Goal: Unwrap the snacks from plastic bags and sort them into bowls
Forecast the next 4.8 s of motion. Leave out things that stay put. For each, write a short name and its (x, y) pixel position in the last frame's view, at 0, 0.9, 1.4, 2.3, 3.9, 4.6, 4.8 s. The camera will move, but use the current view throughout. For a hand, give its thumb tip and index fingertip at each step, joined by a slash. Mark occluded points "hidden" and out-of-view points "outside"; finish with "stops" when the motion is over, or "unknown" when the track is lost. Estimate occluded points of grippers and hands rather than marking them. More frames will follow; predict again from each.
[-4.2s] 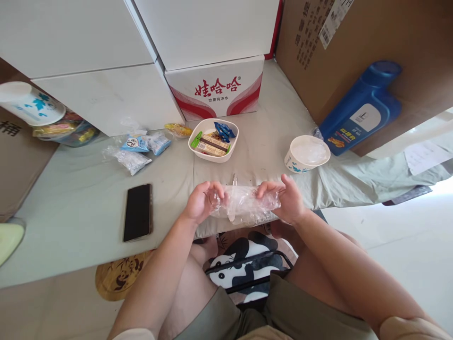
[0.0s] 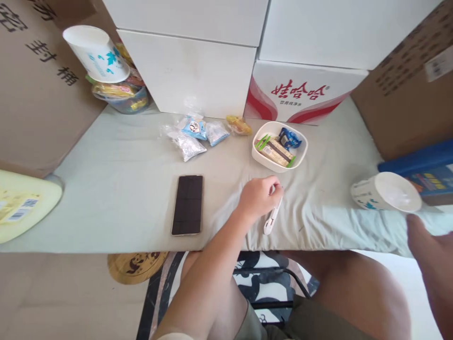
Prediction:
white paper bowl with blue print: (386, 193) (369, 157) (356, 144) hidden hidden hidden hidden
white paper bowl with blue print: (97, 55) (97, 55) (97, 55) (97, 55) (326, 180) (272, 175) (271, 178)
left hand: (279, 188)/(278, 194) (275, 182)/(275, 189) (273, 179)/(274, 186) (266, 186)/(268, 192) (262, 172)/(264, 163) (256, 171)/(250, 163) (256, 167)/(250, 160)
right hand: (407, 213)/outside (371, 176)/(387, 170) (338, 160)/(337, 166) (310, 165)/(326, 174) (323, 171)/(294, 166) (289, 202)/(282, 203) (289, 203)/(283, 204)

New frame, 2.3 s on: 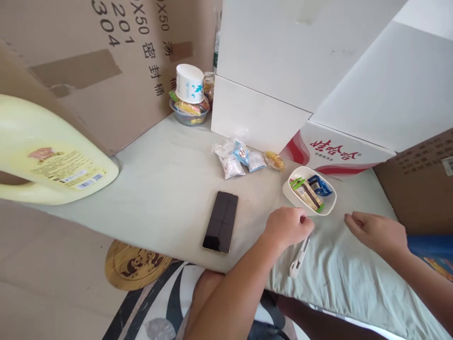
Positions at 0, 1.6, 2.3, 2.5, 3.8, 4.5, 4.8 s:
white paper bowl with blue print: (190, 84) (367, 235) (310, 214) stops
white utility knife: (299, 257) (299, 257) (299, 257) (299, 257) (333, 236) (355, 234) (374, 225)
green-edged snack packets: (307, 194) (307, 194) (307, 194) (307, 194) (326, 263) (341, 261) (349, 248)
left hand: (307, 223)/(305, 230) (314, 209)/(307, 201) (294, 206)/(288, 197) (296, 202)/(290, 194) (363, 286)/(335, 255) (366, 286)/(345, 254) (367, 289)/(340, 252)
right hand: (345, 216)/(361, 230) (369, 226)/(333, 212) (319, 246)/(310, 246) (319, 248)/(311, 247) (345, 255)/(339, 257) (351, 256)/(344, 246) (371, 249)/(354, 235)

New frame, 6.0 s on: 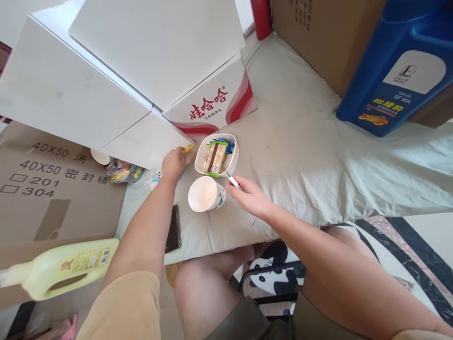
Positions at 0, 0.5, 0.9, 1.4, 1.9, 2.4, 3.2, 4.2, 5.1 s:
white utility knife: (233, 181) (224, 197) (234, 201) (223, 216) (223, 220) (233, 220) (236, 207) stops
yellow snack packet: (188, 149) (225, 202) (235, 212) (221, 213) (220, 213) (211, 218) (235, 212) (237, 222) (234, 221)
clear plastic wrap: (188, 151) (229, 215) (241, 223) (222, 216) (223, 215) (215, 217) (238, 214) (236, 218) (230, 213)
left hand: (184, 157)/(186, 152) (205, 208)/(212, 207) (232, 231)/(233, 209) (221, 224)/(221, 213) (225, 223)/(218, 214) (214, 231)/(205, 221) (228, 220)/(224, 211) (222, 226)/(223, 222) (211, 214)/(208, 219)
right hand: (227, 188)/(232, 194) (225, 200)/(229, 201) (237, 206)/(247, 209) (232, 216)/(238, 225) (231, 218)/(241, 223) (241, 215)/(258, 221) (251, 216)/(246, 215) (247, 211)/(248, 207) (243, 221)/(234, 211)

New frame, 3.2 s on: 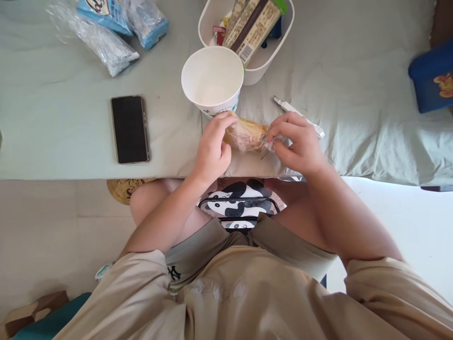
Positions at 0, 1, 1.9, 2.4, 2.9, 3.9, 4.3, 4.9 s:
yellow snack packet: (246, 133) (245, 147) (243, 144) (245, 145) (241, 140) (239, 142) (238, 147) (284, 102)
clear plastic wrap: (249, 137) (245, 141) (241, 131) (245, 136) (240, 142) (237, 134) (229, 138) (217, 153)
left hand: (237, 139)/(235, 125) (227, 145)/(228, 140) (217, 122)/(209, 128) (213, 124)/(209, 128) (209, 121)/(205, 126) (216, 125)/(214, 129) (218, 126)/(215, 131) (193, 136)/(190, 142)
right hand: (270, 143)/(262, 141) (271, 134)/(268, 132) (261, 145)/(253, 129) (270, 137)/(263, 126) (269, 147)/(264, 153) (253, 149)/(245, 134) (246, 152)/(237, 137) (239, 122)/(245, 100)

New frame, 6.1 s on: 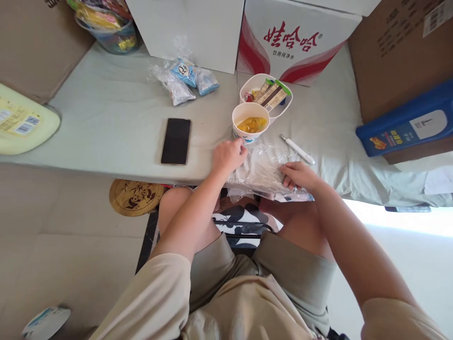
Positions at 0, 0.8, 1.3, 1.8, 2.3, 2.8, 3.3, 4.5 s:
clear plastic wrap: (264, 171) (263, 168) (261, 168) (266, 176) (260, 165) (260, 169) (275, 183) (259, 175)
left hand: (241, 148)/(240, 147) (241, 148)/(238, 149) (237, 152)/(234, 137) (234, 178)/(241, 177) (226, 148)/(226, 149) (228, 156)/(231, 143) (262, 168)/(270, 161) (248, 147)/(246, 167)
right hand: (279, 170)/(283, 176) (276, 168)/(281, 176) (276, 168)/(280, 177) (286, 188)/(286, 174) (296, 164)/(300, 155) (285, 186)/(280, 164) (271, 177)/(266, 164) (291, 158)/(279, 163)

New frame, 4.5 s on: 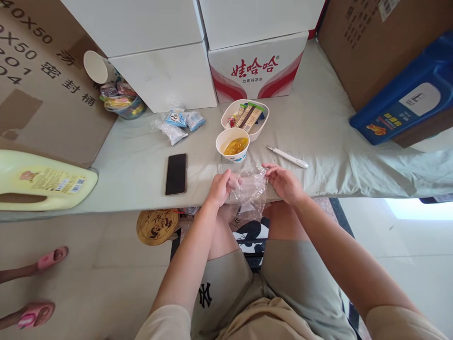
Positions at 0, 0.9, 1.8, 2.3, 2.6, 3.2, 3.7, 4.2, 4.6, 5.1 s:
left hand: (231, 169)/(235, 186) (244, 181)/(238, 171) (242, 177)/(239, 179) (245, 179)/(242, 176) (241, 175)/(239, 171) (233, 174)/(238, 178) (233, 174)/(239, 179) (232, 174)/(238, 180) (235, 176)/(239, 180) (237, 177)/(239, 180)
right hand: (275, 169)/(266, 176) (259, 179)/(263, 180) (260, 178)/(262, 182) (258, 180)/(255, 181) (261, 181)/(257, 175) (270, 177)/(262, 179) (265, 176)/(262, 180) (265, 176)/(262, 181) (262, 179)/(261, 181) (262, 180)/(261, 182)

